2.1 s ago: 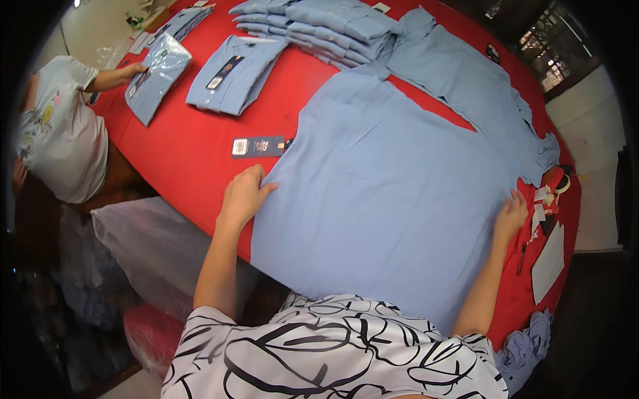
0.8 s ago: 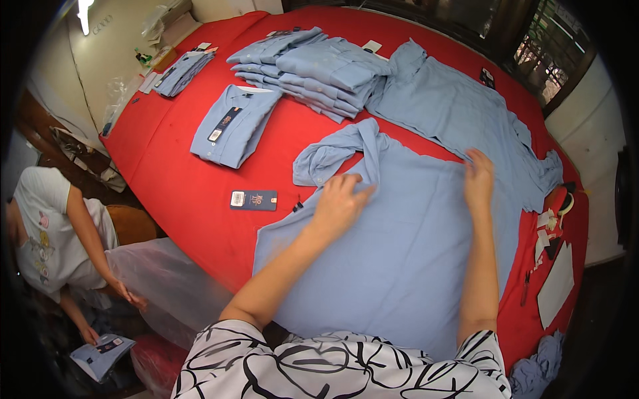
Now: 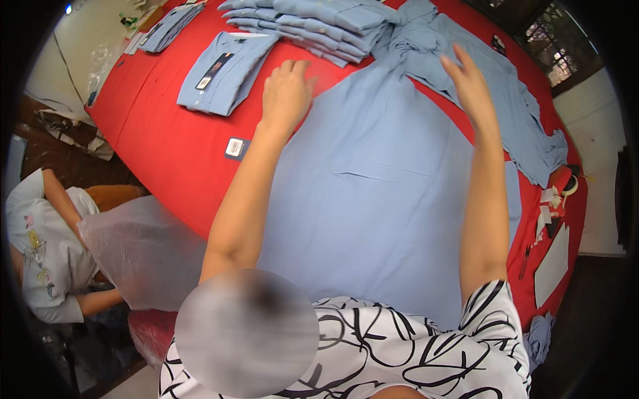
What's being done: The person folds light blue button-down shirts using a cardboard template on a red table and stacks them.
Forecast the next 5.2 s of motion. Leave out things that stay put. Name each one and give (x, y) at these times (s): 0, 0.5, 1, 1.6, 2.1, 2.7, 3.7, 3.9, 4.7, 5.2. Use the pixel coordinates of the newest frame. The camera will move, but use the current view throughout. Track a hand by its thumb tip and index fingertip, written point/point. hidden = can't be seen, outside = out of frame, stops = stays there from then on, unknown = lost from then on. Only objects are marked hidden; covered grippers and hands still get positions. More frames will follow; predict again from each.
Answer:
light blue button-down shirt: (371, 199) (371, 208) (402, 229) (389, 216) (394, 204) (347, 243) (383, 224) (383, 224) (382, 228) (388, 114)
cardboard template sheet: (551, 265) (551, 265) (551, 265) (557, 260) (558, 258) (426, 153) (326, 162) (326, 162) (321, 162) (378, 210)
small thread snips: (524, 262) (524, 262) (524, 262) (524, 262) (524, 262) hidden (532, 264) (537, 253) (334, 126) (414, 165)
left hand: (314, 85)/(308, 75) (287, 139)/(283, 114) (241, 210)/(234, 208) (246, 212)/(239, 203) (307, 95)/(296, 95) (251, 179)/(245, 178) (246, 178)/(246, 179) (237, 187)/(237, 186) (251, 176)/(244, 169) (299, 102)/(294, 94)
right hand: (445, 59)/(454, 52) (517, 210)/(524, 197) (470, 315)/(487, 305) (545, 245)/(555, 252) (559, 264)/(563, 262) (499, 199)/(497, 171) (527, 259)/(532, 256) (534, 251)/(536, 251) (339, 141)/(354, 114) (404, 168)/(405, 157)

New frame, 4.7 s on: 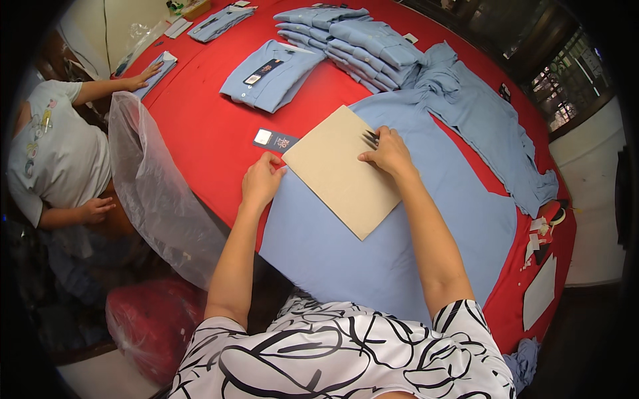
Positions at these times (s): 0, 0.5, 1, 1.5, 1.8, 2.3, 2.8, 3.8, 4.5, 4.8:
light blue button-down shirt: (389, 239) (405, 145) (397, 244) (398, 240) (398, 240) (398, 240) (398, 240) (389, 253) (398, 239) (387, 243)
cardboard template sheet: (347, 172) (395, 214) (351, 176) (349, 173) (348, 175) (364, 172) (367, 214) stops
small thread snips: (371, 139) (432, 172) (374, 129) (377, 129) (377, 129) (450, 156) (524, 286) stops
left hand: (284, 171)/(278, 164) (337, 118)/(332, 110) (324, 105)/(317, 107) (346, 187)/(348, 175) (353, 186)/(350, 164) (355, 180)/(349, 153) (341, 180)/(338, 150) (341, 175)/(322, 140) (340, 179)/(338, 154) (336, 185)/(339, 152)
right hand: (365, 157)/(381, 137) (419, 184)/(421, 175) (372, 142)/(374, 134) (373, 142)/(376, 135) (375, 141)/(378, 133) (441, 165)/(447, 148) (520, 286)/(526, 286) (361, 130)/(363, 115) (514, 235)/(515, 229) (498, 292)/(504, 280)

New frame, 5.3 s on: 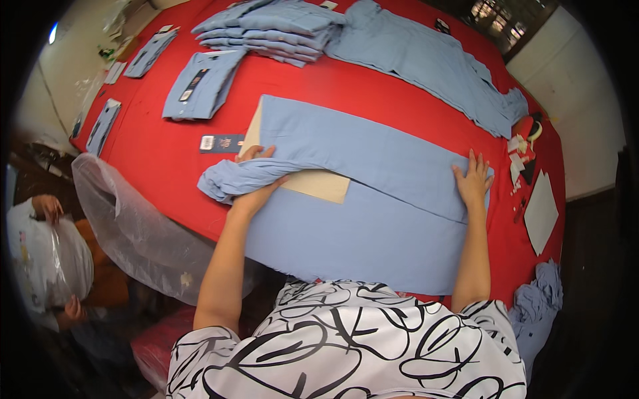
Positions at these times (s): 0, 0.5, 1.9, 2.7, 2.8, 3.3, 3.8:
light blue button-down shirt: (364, 195) (372, 174) (362, 196) (368, 170) (368, 176) (370, 181) (360, 182)
left hand: (283, 180)/(273, 150) (283, 170)/(269, 148) (264, 155)/(270, 152) (278, 147)/(270, 131) (280, 138)/(278, 125) (270, 133)/(265, 126) (279, 135)/(275, 125)
right hand: (454, 165)/(468, 150) (224, 176)/(234, 164) (297, 275)/(285, 260) (414, 274)/(425, 265) (440, 265)/(446, 259) (488, 183)/(493, 178) (462, 169)/(470, 155)

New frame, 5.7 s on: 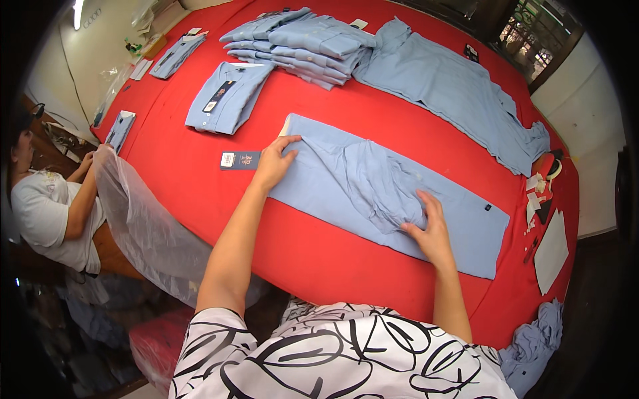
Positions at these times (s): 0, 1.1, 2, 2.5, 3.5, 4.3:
light blue button-down shirt: (379, 195) (359, 192) (390, 197) (396, 200) (373, 187) (366, 179)
left hand: (296, 153)/(297, 140) (302, 152)/(303, 139) (300, 148)/(306, 140) (381, 202)/(381, 168) (368, 201)/(374, 177) (424, 236)/(415, 196)
right hand: (414, 220)/(421, 193) (332, 148)/(332, 144) (397, 235)/(392, 222) (487, 249)/(496, 250) (385, 230)/(390, 210) (441, 208)/(444, 200)

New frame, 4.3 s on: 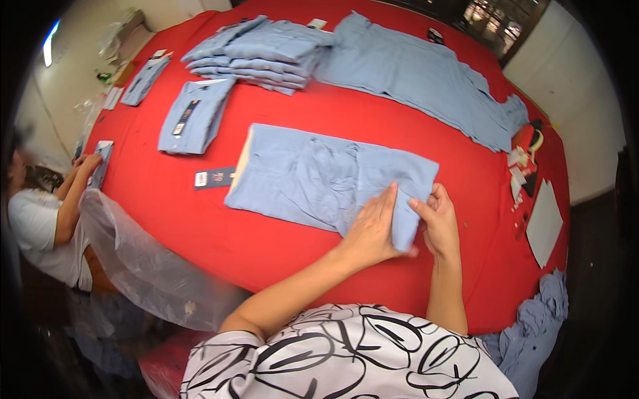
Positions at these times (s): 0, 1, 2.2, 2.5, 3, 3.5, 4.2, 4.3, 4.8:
light blue button-down shirt: (334, 180) (296, 178) (327, 189) (326, 190) (328, 192) (327, 194) (314, 206) (315, 216) (311, 223)
cardboard template sheet: (241, 162) (240, 184) (327, 253) (326, 254) (327, 256) (329, 259) (297, 273) (268, 277) (306, 169)
left hand: (402, 229)/(387, 189) (259, 210)/(249, 214) (297, 240)/(292, 231) (298, 245)/(292, 242) (300, 251)/(296, 247) (299, 254)/(293, 252) (269, 235)/(267, 221) (234, 220)/(243, 206) (275, 166)/(272, 169)
right hand: (415, 198)/(418, 189) (338, 164)/(344, 136) (376, 229)/(379, 220) (374, 226)/(380, 222) (374, 224)/(382, 229) (376, 220)/(382, 220) (375, 232)/(375, 227) (390, 231)/(386, 212) (358, 170)/(364, 164)

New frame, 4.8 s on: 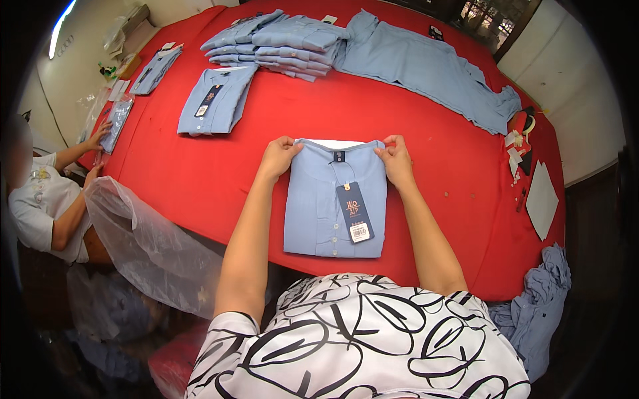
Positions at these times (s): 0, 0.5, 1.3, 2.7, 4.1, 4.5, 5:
light blue button-down shirt: (335, 199) (319, 194) (222, 104) (211, 99) stops
cardboard template sheet: (337, 144) (318, 145) hidden hidden hidden hidden hidden
light blue button-down shirt: hidden hidden hidden (416, 195) (475, 299) (425, 173) (421, 178)
left hand: (301, 146)/(298, 149) (283, 167)/(285, 147) (215, 84)/(215, 73) (379, 129)/(375, 117) outside (371, 82)/(361, 57) (321, 239)/(314, 236)
right hand: (378, 149)/(382, 144) (359, 170)/(351, 149) (250, 88)/(254, 72) (439, 224)/(440, 221) (558, 311)/(560, 302) (478, 152)/(492, 142) (489, 255)/(502, 252)

